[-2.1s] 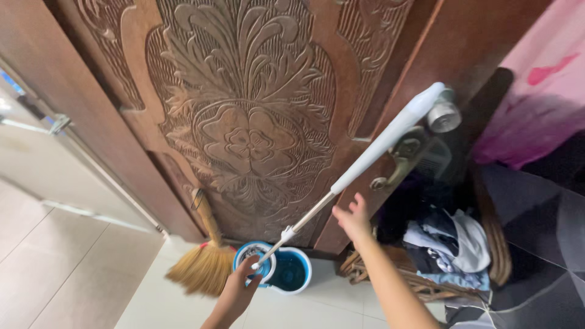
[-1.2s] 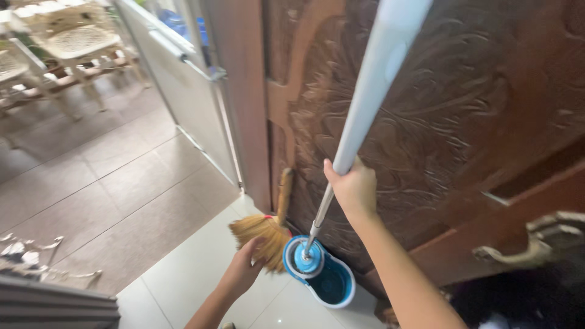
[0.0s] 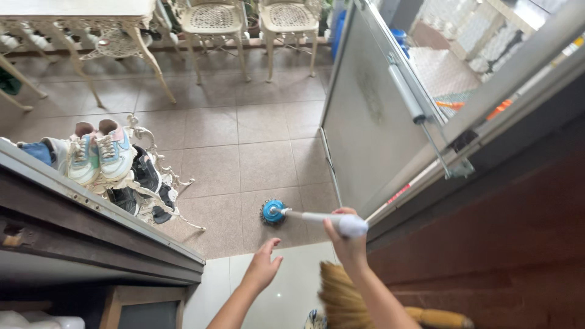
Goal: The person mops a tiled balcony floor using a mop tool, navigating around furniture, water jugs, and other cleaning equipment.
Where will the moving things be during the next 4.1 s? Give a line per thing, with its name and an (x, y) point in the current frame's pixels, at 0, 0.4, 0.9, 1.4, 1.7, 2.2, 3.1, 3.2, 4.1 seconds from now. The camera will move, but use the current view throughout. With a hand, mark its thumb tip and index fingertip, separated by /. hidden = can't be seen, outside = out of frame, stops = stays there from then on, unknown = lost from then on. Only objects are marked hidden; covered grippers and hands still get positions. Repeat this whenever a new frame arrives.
spin mop with blue head and grey handle: (306, 216) (315, 214) (276, 160) (229, 132) (218, 117) (231, 116) (293, 109) (300, 105) (328, 101)
left hand: (283, 256)/(280, 238) (331, 236)/(334, 222) (266, 224)/(259, 205) (219, 195)/(215, 184) (205, 188)/(202, 178) (216, 179)/(213, 170) (256, 176)/(254, 167) (256, 178)/(255, 170) (294, 169)/(289, 161)
right hand: (324, 219)/(332, 211) (343, 241)/(346, 229) (292, 181)/(298, 174) (235, 172)/(237, 163) (222, 147)/(224, 139) (232, 148)/(235, 142) (299, 135)/(302, 127) (305, 130)/(308, 122) (332, 125)/(336, 121)

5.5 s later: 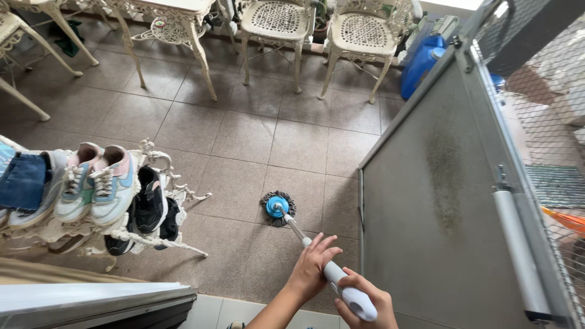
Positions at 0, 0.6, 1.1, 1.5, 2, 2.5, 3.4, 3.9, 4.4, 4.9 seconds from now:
spin mop with blue head and grey handle: (308, 243) (245, 179) (208, 202) (196, 183) (179, 214) (175, 218) (349, 325) outside outside outside
left hand: (332, 271)/(338, 245) (212, 288)/(205, 259) (199, 276)/(192, 252) (182, 290)/(174, 264) (182, 291)/(176, 267) (186, 296)/(178, 270) outside outside outside outside
right hand: (335, 300)/(339, 283) (242, 216)/(251, 209) (221, 251)/(227, 228) (195, 227)/(203, 217) (194, 268)/(194, 253) (186, 275)/(191, 260) outside outside outside outside

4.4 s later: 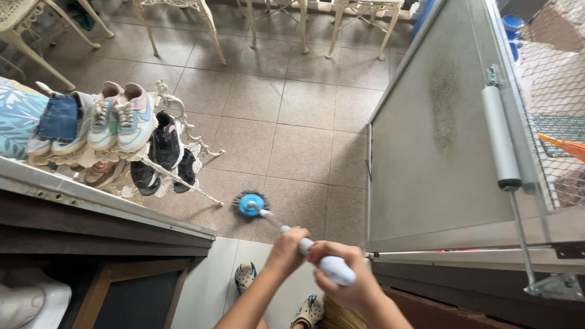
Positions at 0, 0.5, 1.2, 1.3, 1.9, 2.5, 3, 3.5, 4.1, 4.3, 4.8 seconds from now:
spin mop with blue head and grey handle: (287, 231) (365, 222) (346, 107) (336, 104) (358, 52) (365, 38) (363, 13) outside outside outside outside
left hand: (310, 246)/(306, 242) (371, 242)/(376, 231) (271, 156)/(275, 139) (275, 144)/(279, 127) (304, 102)/(308, 89) (325, 75)/(329, 63) (315, 48)/(321, 39) (345, 9)/(351, 0) outside outside outside
right hand: (316, 273)/(314, 264) (378, 263)/(380, 253) (337, 136)/(346, 132) (328, 136)/(336, 132) (352, 78)/(359, 70) (357, 63)/(364, 56) (348, 34)/(356, 27) outside outside outside outside

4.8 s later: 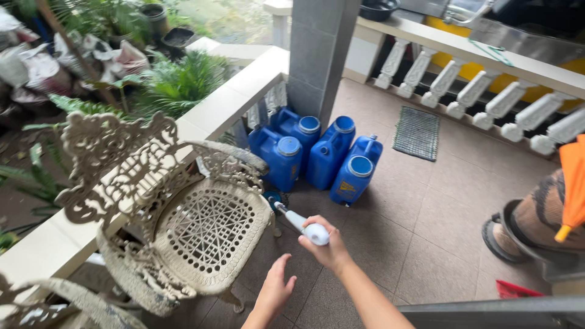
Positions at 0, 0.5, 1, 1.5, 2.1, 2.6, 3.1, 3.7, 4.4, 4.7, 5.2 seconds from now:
spin mop with blue head and grey handle: (291, 216) (347, 285) (387, 267) (399, 179) (444, 184) (476, 200) (502, 183) (512, 231) (542, 228) (578, 268) (518, 220)
left hand: (295, 278)/(288, 254) (361, 315)/(370, 302) (388, 305)/(400, 298) (339, 213)/(351, 196) (364, 209)/(377, 197) (421, 203)/(435, 193) (444, 197)/(466, 195) (475, 229)/(509, 243) (454, 197)/(473, 200) (450, 202)/(463, 205) (455, 199)/(467, 204)
right hand: (301, 240)/(305, 227) outside/(377, 321) (387, 317)/(397, 313) (389, 204)/(399, 199) (429, 204)/(440, 204) (457, 219)/(469, 221) (473, 195)/(489, 195) (479, 215)/(493, 222) (497, 213)/(512, 217) (536, 253)/(550, 258) (466, 206)/(477, 212)

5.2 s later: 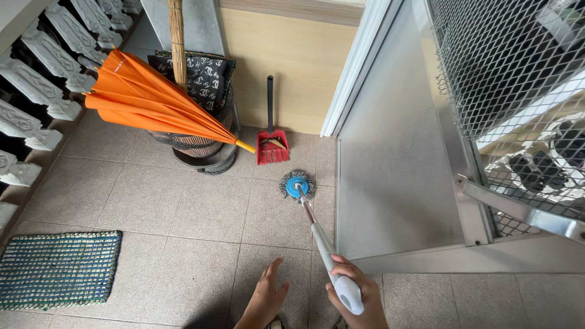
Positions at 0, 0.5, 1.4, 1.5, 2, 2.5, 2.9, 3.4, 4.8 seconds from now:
spin mop with blue head and grey handle: (316, 228) (287, 260) (266, 235) (260, 235) (343, 327) (374, 279) (356, 199) (354, 219) outside
left hand: (289, 283)/(280, 260) (301, 295)/(285, 248) (278, 305)/(258, 265) (276, 306)/(258, 266) outside (373, 303)/(381, 288) (308, 296)/(305, 264) (305, 285)/(301, 259) outside
right hand: (325, 290)/(333, 278) outside/(300, 320) (284, 279)/(286, 262) (271, 282)/(274, 269) outside outside (355, 241)/(359, 230) (350, 265)/(355, 255) outside

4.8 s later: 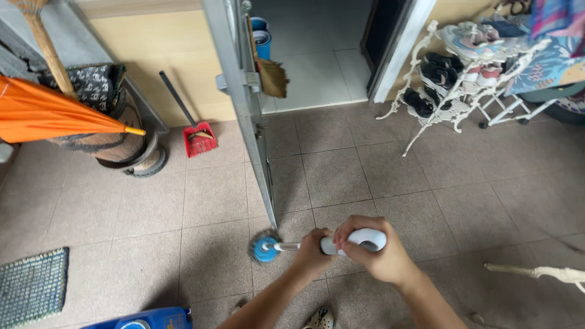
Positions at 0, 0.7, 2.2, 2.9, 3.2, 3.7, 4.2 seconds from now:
spin mop with blue head and grey handle: (303, 246) (328, 202) (337, 119) (341, 124) (363, 160) (390, 188) (363, 149)
left hand: (337, 255)/(336, 240) (341, 222)/(343, 219) (336, 170)/(324, 159) (349, 179)/(335, 168) (374, 181)/(365, 158) (407, 207)/(406, 202) (340, 215)/(334, 192)
right hand: (344, 247)/(343, 246) (346, 239)/(345, 229) (354, 149)/(355, 142) (362, 157)/(360, 151) (405, 152)/(405, 149) (433, 209)/(432, 207) (377, 186)/(377, 174)

